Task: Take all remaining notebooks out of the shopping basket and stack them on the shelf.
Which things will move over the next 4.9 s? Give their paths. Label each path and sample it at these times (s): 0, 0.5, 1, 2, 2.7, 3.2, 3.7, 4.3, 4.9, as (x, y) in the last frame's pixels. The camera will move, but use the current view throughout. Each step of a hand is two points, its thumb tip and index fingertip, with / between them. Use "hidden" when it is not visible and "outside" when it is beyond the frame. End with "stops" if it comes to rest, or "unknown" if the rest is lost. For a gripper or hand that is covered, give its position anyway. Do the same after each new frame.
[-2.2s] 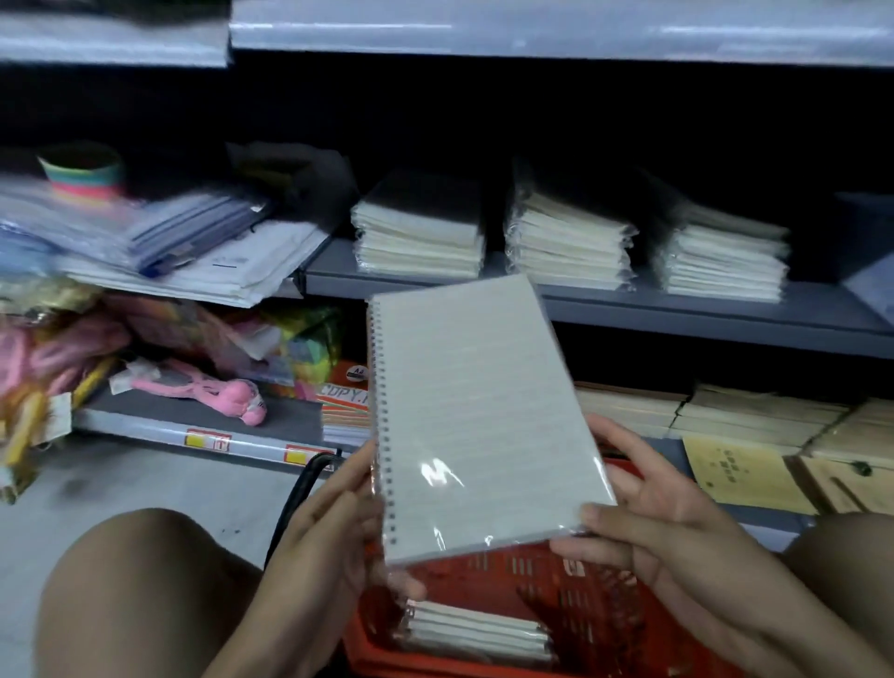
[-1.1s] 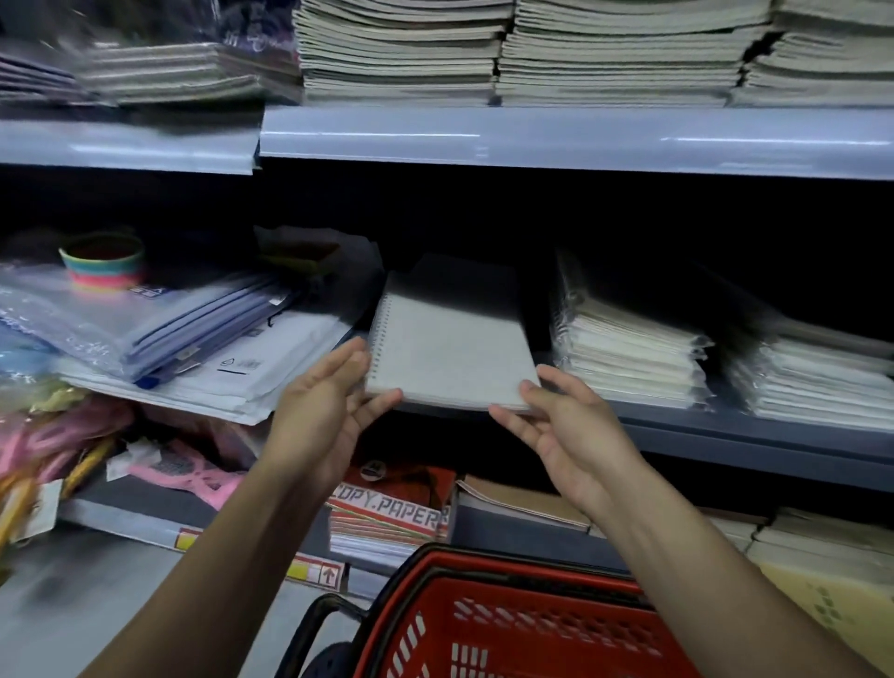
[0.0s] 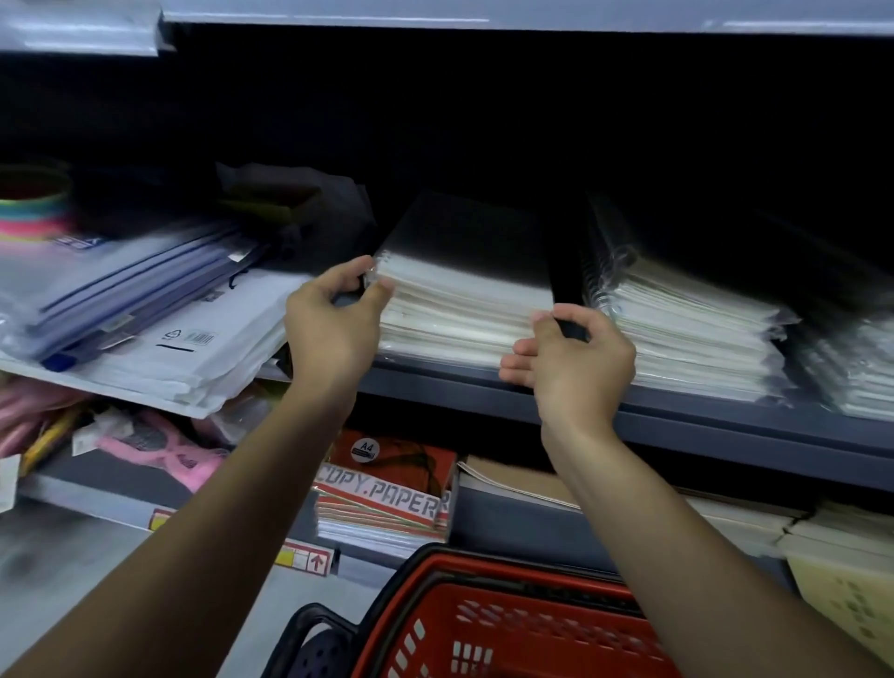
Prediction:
white spiral notebook in plastic wrap: outside outside outside outside outside (540, 630) (498, 377) (456, 285) (457, 251)
left hand: (390, 272)/(373, 256) (451, 436)/(444, 411) outside outside outside outside/(382, 663) (343, 463)/(370, 396) (337, 294)/(337, 278) (381, 271)/(352, 240)
right hand: (546, 315)/(546, 308) (580, 454)/(581, 440) outside outside outside outside/(736, 596) (612, 496)/(632, 393) (552, 338)/(565, 303) (537, 314)/(554, 296)

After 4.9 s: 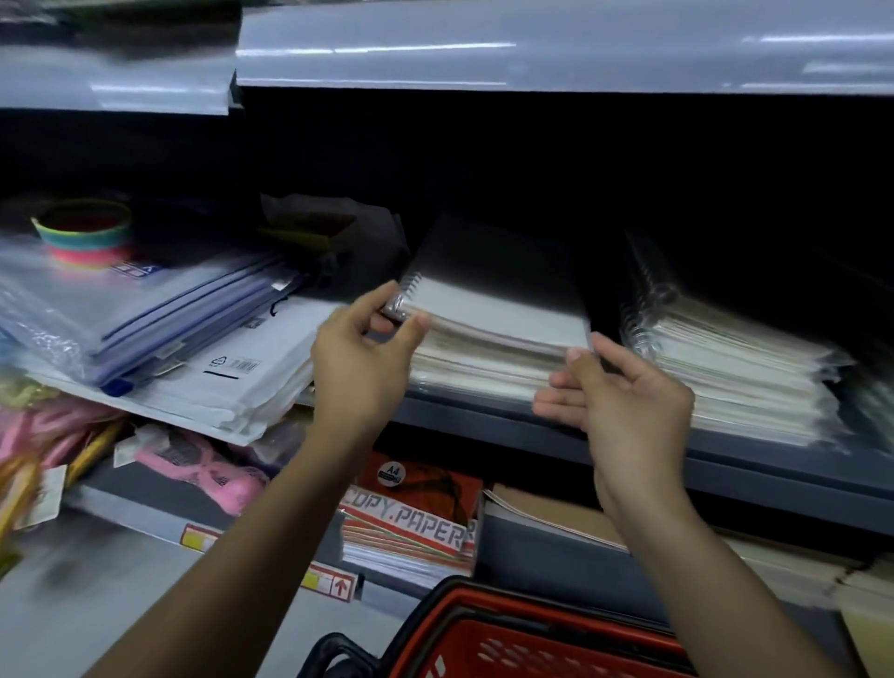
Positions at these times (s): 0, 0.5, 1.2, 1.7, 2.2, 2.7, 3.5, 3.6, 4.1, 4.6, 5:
white spiral notebook in plastic wrap: outside outside outside outside outside outside (522, 401) (508, 353) (504, 321) (504, 273) (501, 267)
left hand: (421, 305)/(393, 274) (443, 347)/(392, 300) outside outside outside outside (373, 484)/(374, 424) (369, 396)/(376, 355) (394, 388)/(376, 352) (409, 285)/(404, 278) (421, 299)/(400, 279)
right hand: (576, 351)/(592, 331) (593, 381)/(604, 358) outside outside outside outside (651, 524)/(629, 461) (618, 455)/(605, 416) (608, 431)/(629, 396) (588, 335)/(594, 320) (596, 338)/(613, 315)

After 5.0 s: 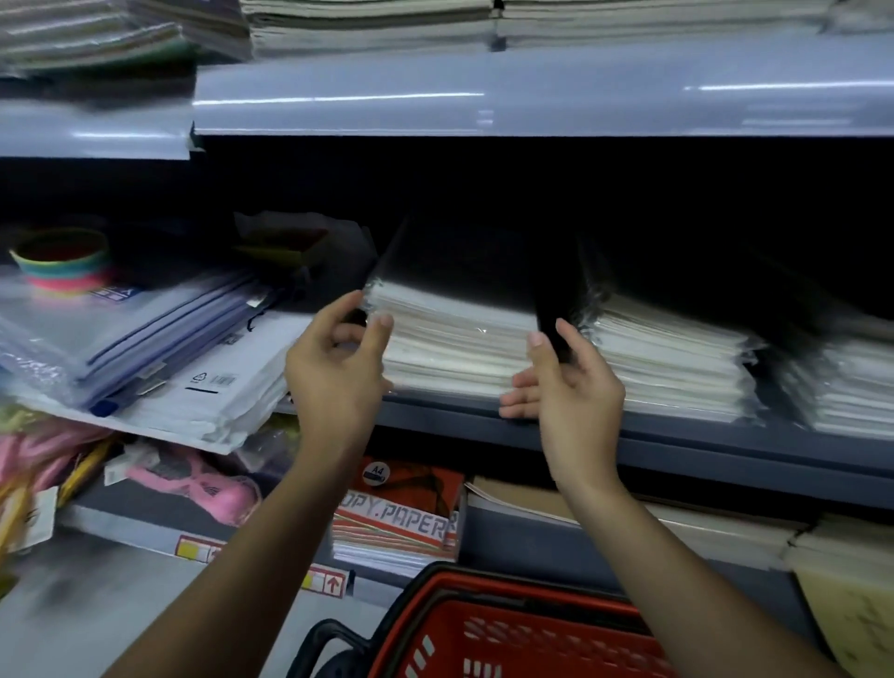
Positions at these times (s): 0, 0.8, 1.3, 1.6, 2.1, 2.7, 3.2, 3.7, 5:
white spiral notebook in plastic wrap: outside outside outside outside outside (517, 620) (474, 399) (447, 335) (462, 312)
left hand: (379, 311)/(361, 293) outside outside outside outside outside/(369, 602) (351, 451)/(354, 401) (370, 391)/(340, 331) (429, 474)/(420, 447)
right hand: (537, 337)/(556, 315) outside outside outside outside outside/(659, 618) (591, 469)/(570, 413) (529, 428)/(559, 373) (593, 537)/(593, 529)

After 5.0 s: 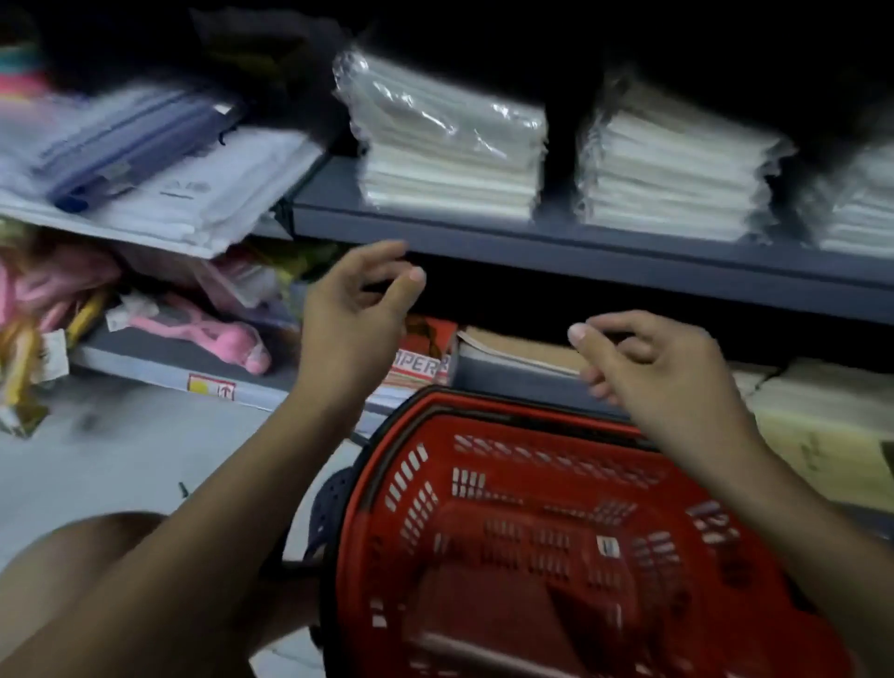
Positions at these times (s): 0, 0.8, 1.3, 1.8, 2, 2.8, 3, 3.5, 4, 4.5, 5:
white spiral notebook in plastic wrap: (489, 618) (499, 624) (504, 619) (556, 609) (565, 553) (438, 165) (415, 8) outside outside outside outside
left hand: (415, 273)/(407, 247) (470, 612)/(449, 604) (452, 597)/(465, 591) outside/(456, 576) (387, 608)/(426, 493) (290, 305)/(291, 235) (285, 159)/(284, 110) (328, 141)/(295, 89) (360, 60)/(359, 53) (405, 145)/(402, 133) (473, 514)/(476, 507)
right hand: (575, 326)/(575, 329) (536, 616)/(556, 613) (537, 635)/(551, 629) (663, 669)/(616, 625) (712, 628)/(657, 550) (589, 324)/(582, 251) (554, 183)/(531, 141) (511, 195)/(539, 152) (529, 100)/(554, 94) (528, 168)/(542, 148) (545, 496)/(549, 507)

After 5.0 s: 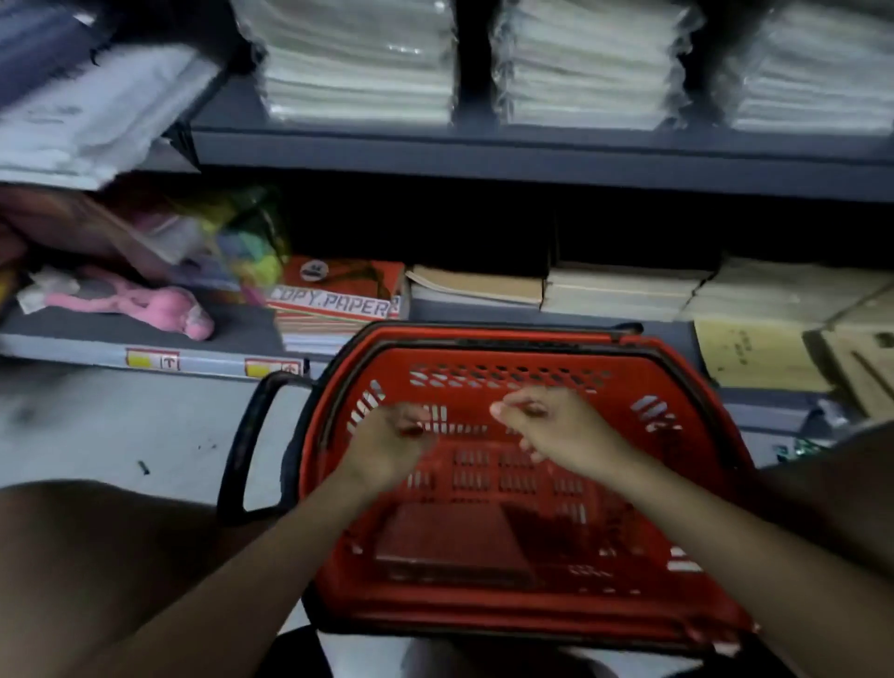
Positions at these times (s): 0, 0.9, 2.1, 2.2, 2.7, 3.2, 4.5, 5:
white spiral notebook in plastic wrap: (450, 538) (473, 510) (324, 84) (320, 53) outside outside hidden hidden
left hand: (430, 434)/(432, 427) (417, 507)/(421, 499) (181, 257)/(170, 176) (175, 215)/(170, 141) outside outside (427, 384)/(416, 383) (433, 539)/(413, 511)
right hand: (494, 404)/(500, 416) (512, 519)/(514, 513) (531, 242)/(530, 136) (515, 205)/(516, 108) outside outside (507, 401)/(509, 390) (493, 544)/(518, 545)

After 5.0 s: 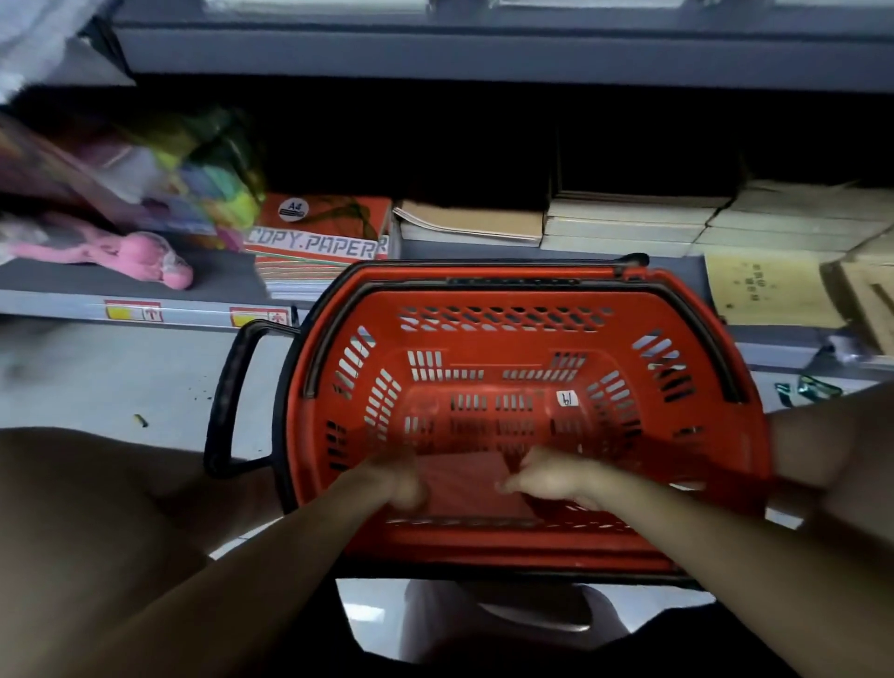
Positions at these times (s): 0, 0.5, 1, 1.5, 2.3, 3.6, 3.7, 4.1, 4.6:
white spiral notebook in plastic wrap: (461, 485) (479, 454) (476, 474) hidden outside outside stops
left hand: (429, 481)/(409, 454) (420, 463)/(417, 454) (379, 444)/(398, 394) (53, 295)/(80, 104) outside outside outside outside outside
right hand: (489, 484)/(513, 485) (526, 436)/(524, 430) (612, 473)/(576, 408) (609, 281)/(594, 117) outside (398, 7)/outside outside outside outside

